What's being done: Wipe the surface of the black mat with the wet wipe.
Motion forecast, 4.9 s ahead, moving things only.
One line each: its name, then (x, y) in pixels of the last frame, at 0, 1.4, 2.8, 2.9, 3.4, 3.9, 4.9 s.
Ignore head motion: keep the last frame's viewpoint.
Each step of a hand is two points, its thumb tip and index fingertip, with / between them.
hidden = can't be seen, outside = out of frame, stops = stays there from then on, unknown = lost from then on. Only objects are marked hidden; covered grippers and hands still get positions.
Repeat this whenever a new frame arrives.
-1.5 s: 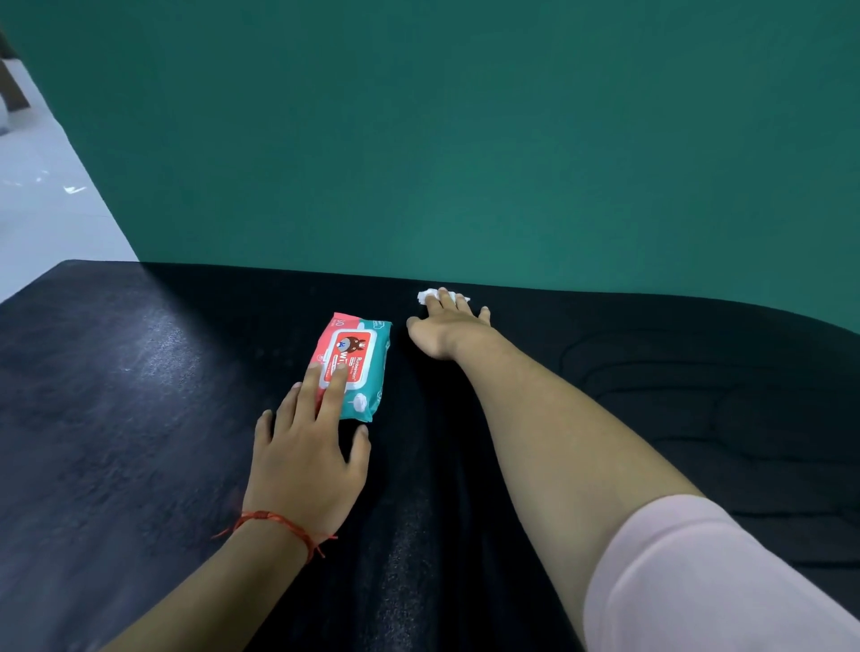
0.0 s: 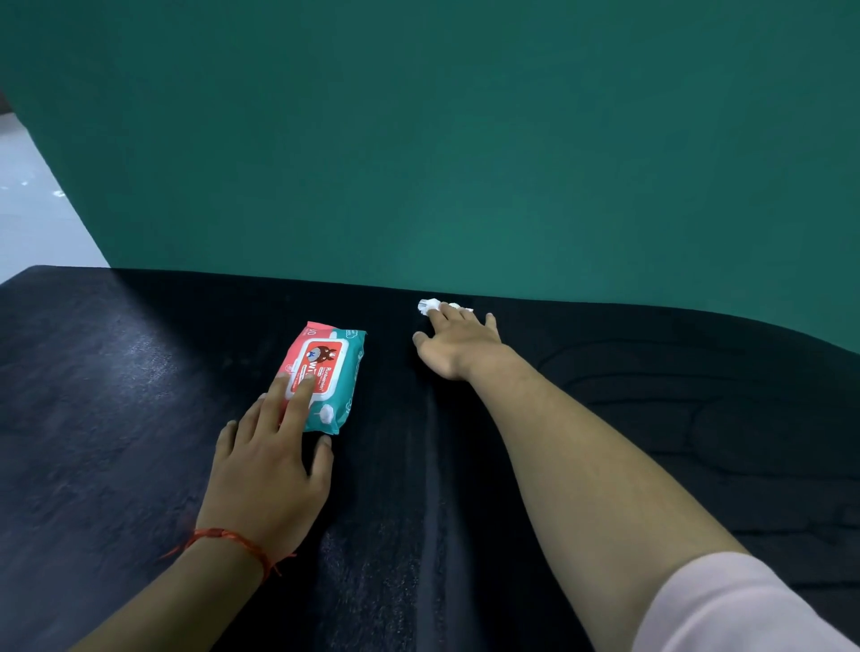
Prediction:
crumpled white wet wipe: (443, 309) (446, 340) (445, 323) (442, 316) (433, 301) (434, 313) (440, 389)
right hand: (421, 331)/(433, 307) (419, 369)/(434, 339) (407, 347)/(440, 316) (409, 338)/(439, 309) (395, 321)/(417, 297) (391, 338)/(418, 312) (396, 440)/(422, 385)

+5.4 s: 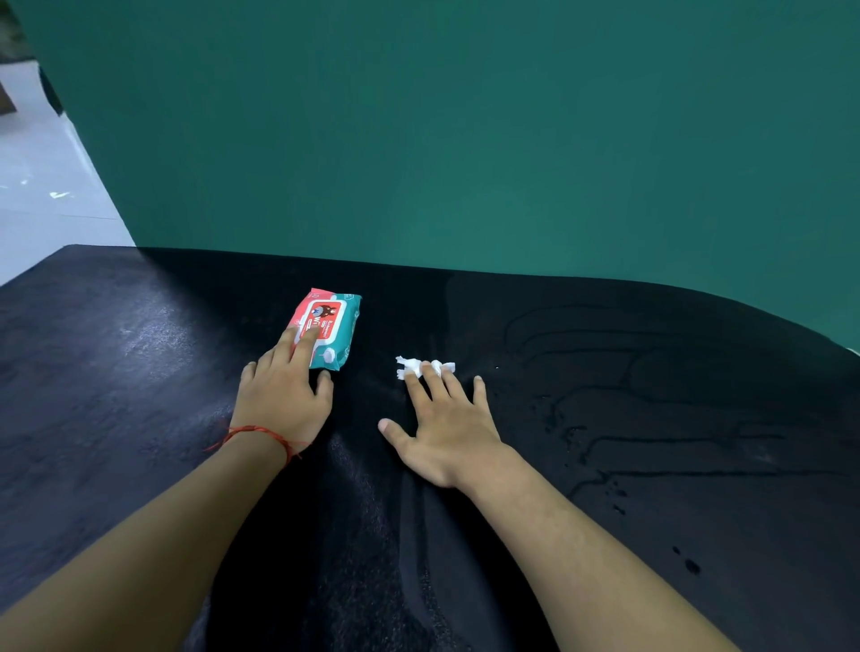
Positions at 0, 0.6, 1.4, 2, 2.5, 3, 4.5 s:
crumpled white wet wipe: (425, 368) (424, 411) (431, 356) (428, 336) (431, 377) (431, 431) (436, 636)
left hand: (323, 376)/(307, 332) (324, 376)/(307, 331) (322, 375)/(307, 330) (322, 374)/(307, 330) (321, 375)/(306, 332) (323, 374)/(306, 332) (321, 396)/(308, 349)
right hand: (385, 416)/(411, 366) (382, 474)/(410, 408) (395, 388)/(417, 353) (395, 364)/(417, 334) (392, 423)/(416, 373) (389, 495)/(416, 424) outside/(409, 628)

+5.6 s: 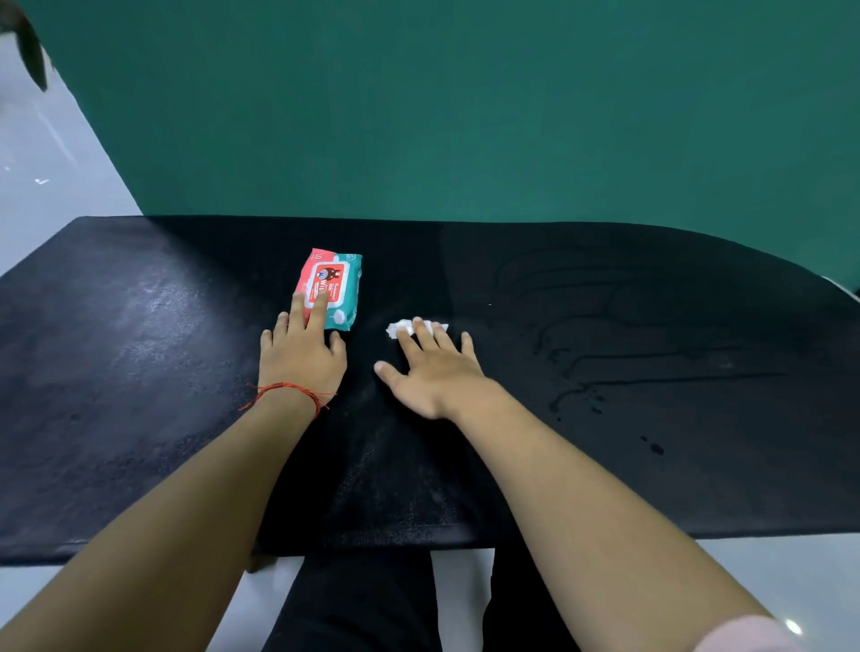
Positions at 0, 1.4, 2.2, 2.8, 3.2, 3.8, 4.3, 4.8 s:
crumpled white wet wipe: (417, 328) (439, 458) (431, 497) (432, 366) (437, 376) (446, 525) (451, 532) (495, 534)
right hand: (379, 360)/(404, 324) (413, 550)/(428, 459) (404, 594)/(425, 493) (404, 407)/(424, 359) (407, 424)/(424, 370) (454, 620)/(437, 529) (456, 636)/(445, 543) (494, 630)/(489, 545)

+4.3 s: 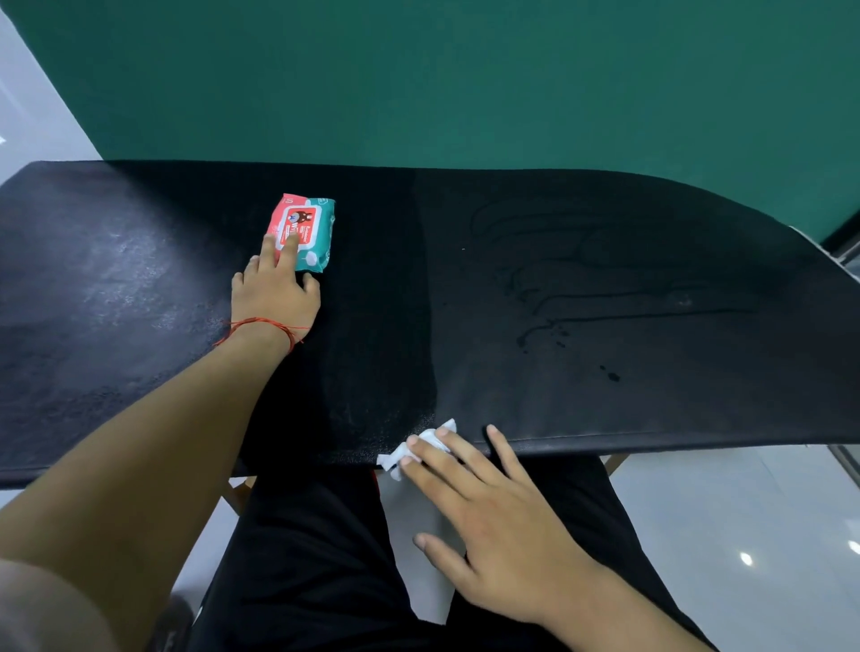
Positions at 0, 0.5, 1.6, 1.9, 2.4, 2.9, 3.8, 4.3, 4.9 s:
crumpled white wet wipe: (418, 448) (458, 449) (392, 406) (395, 405) (390, 408) (390, 343) (393, 311) (385, 391) (390, 332)
left hand: (306, 278)/(287, 239) (305, 278)/(287, 240) (250, 282)/(233, 242) stops
right hand: (420, 532)/(412, 457) (455, 527)/(453, 459) (341, 477)/(380, 398) (353, 485)/(386, 406) (335, 492)/(383, 408) (343, 395)/(385, 336) (350, 352)/(387, 307) (331, 468)/(377, 387) (354, 382)/(386, 326)

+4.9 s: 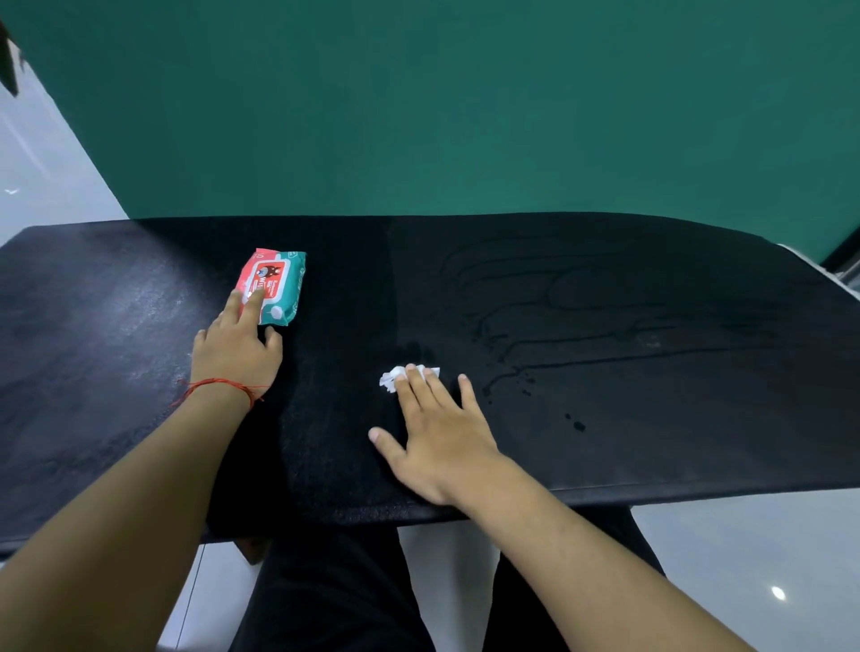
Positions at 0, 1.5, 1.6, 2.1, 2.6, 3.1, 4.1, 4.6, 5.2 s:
crumpled white wet wipe: (408, 376) (407, 338) (407, 331) (397, 321) (398, 329) (400, 327) (407, 292) (404, 271) (404, 266)
left hand: (270, 330)/(254, 292) (270, 330)/(253, 293) (271, 330)/(254, 292) (271, 331)/(255, 293) (271, 332)/(254, 293) (269, 332)/(255, 294) (270, 331)/(254, 293) (269, 334)/(253, 295) (340, 268)/(355, 253)
right hand: (376, 427)/(404, 370) (369, 378)/(401, 333) (369, 371)/(401, 328) (394, 341)/(398, 317) (414, 313)/(399, 311) (382, 361)/(381, 325) (370, 326)/(394, 291) (367, 298)/(391, 270) (380, 290)/(396, 270)

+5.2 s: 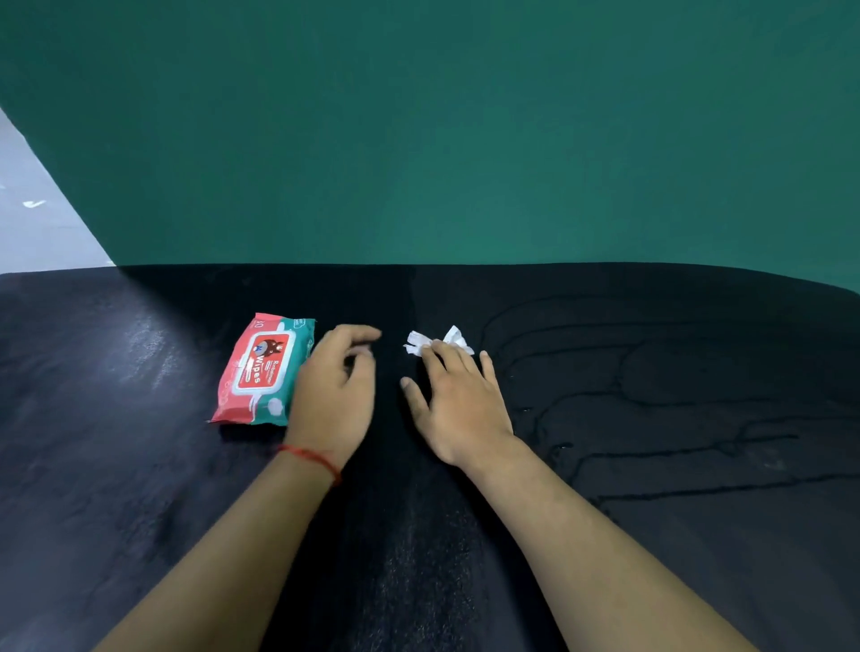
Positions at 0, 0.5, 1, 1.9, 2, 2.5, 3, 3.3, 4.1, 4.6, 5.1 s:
crumpled white wet wipe: (438, 343) (429, 319) (423, 280) (423, 261) (420, 262) (414, 299) (416, 310) (418, 309) (424, 261) (421, 283) (418, 326)
left hand: (358, 355)/(378, 336) (361, 343)/(379, 326) (363, 338)/(381, 320) (365, 335)/(384, 319) (367, 334)/(386, 319) (368, 334)/(385, 320) (366, 334)/(383, 318) (367, 332)/(383, 317) (369, 335)/(384, 318) (368, 342)/(387, 321) (369, 348)/(383, 321)
right hand: (408, 378)/(427, 344) (402, 352)/(419, 316) (396, 304)/(413, 280) (401, 280)/(413, 260) (399, 285)/(410, 264) (409, 322)/(408, 305) (431, 330)/(424, 312) (425, 331)/(416, 315) (443, 276)/(430, 264) (449, 288)/(424, 288) (450, 332)/(420, 332)

